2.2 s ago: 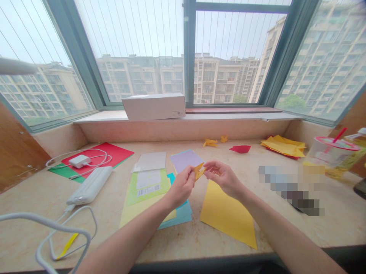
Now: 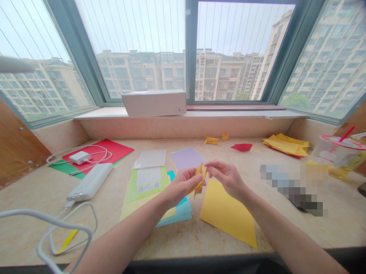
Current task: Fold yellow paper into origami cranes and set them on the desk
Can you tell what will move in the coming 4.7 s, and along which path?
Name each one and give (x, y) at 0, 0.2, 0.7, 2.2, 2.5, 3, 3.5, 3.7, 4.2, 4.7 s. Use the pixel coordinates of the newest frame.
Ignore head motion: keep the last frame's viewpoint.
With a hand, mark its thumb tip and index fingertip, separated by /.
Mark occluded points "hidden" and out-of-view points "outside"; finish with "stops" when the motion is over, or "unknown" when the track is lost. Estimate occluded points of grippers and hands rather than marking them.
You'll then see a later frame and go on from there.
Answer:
right hand: (209, 169)/(204, 168) (207, 171)/(203, 169) (208, 171)/(205, 173) (208, 172)/(205, 172) (207, 173)/(204, 173) stops

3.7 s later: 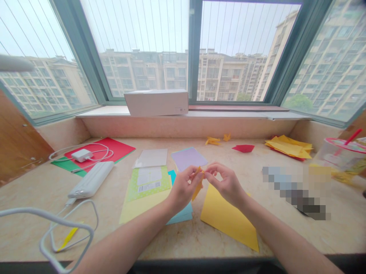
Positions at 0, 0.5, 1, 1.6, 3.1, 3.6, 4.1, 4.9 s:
yellow origami paper crane: (198, 181) (198, 182) (197, 181) (198, 182) (201, 183) (202, 183) (206, 181) (200, 185)

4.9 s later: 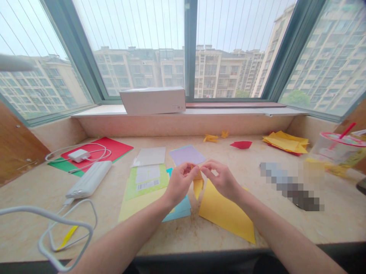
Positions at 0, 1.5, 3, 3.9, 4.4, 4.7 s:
yellow origami paper crane: (198, 183) (198, 174) (196, 176) (196, 182) (198, 184) (200, 184)
left hand: (199, 167)/(199, 171) (204, 171)/(201, 176) (202, 171)/(201, 178) (200, 169)/(199, 170) stops

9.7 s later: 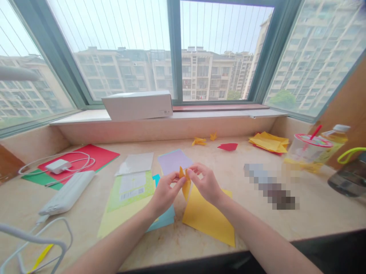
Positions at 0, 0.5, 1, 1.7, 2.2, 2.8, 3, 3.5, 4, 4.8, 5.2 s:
yellow origami paper crane: (185, 183) (182, 183) (175, 175) (180, 179) (179, 180) (185, 176) (185, 174) (185, 174) (184, 177) (187, 178) (186, 196)
left hand: (187, 179)/(188, 180) (184, 179)/(185, 182) (177, 171)/(179, 173) (180, 174)/(181, 175) (178, 173)/(179, 174) (182, 176)/(181, 176) (179, 172)/(179, 169) (179, 173)/(178, 170) (180, 174)/(179, 174) (176, 170)/(182, 170) (185, 182)/(187, 185)
right hand: (189, 171)/(186, 174) (189, 171)/(187, 175) (189, 173)/(186, 173) (186, 178)/(184, 172) (190, 170)/(187, 169) (190, 173)/(188, 173) (191, 172)/(189, 171) (191, 173)/(188, 172) (188, 175)/(186, 172) (190, 176)/(188, 174) (184, 194)/(179, 189)

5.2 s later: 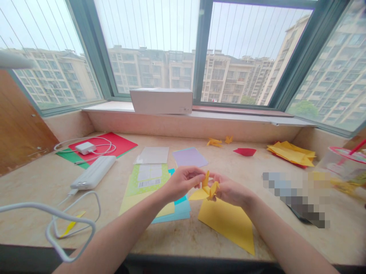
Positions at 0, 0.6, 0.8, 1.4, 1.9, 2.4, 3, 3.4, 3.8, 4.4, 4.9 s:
yellow origami paper crane: (208, 191) (205, 190) (206, 193) (204, 191) (204, 192) (204, 194) (202, 195) (203, 193) (198, 170) (203, 172) (205, 169)
left hand: (208, 177)/(208, 180) (205, 177)/(207, 180) (207, 180)/(208, 183) (210, 182)/(209, 183) (207, 182)/(210, 185) (206, 184)/(209, 189) (207, 184)/(207, 190) (207, 183)/(207, 186) (199, 166)/(198, 169) (202, 169)/(201, 171) (201, 169)/(200, 177)
right hand: (206, 188)/(199, 183) (208, 179)/(207, 179) (208, 181)/(207, 179) (208, 178)/(209, 178) (207, 179)/(206, 179) (207, 181)/(211, 185) (213, 172)/(212, 180) (209, 177)/(210, 182) (212, 167)/(209, 164) (209, 170)/(207, 164) (213, 165)/(211, 164)

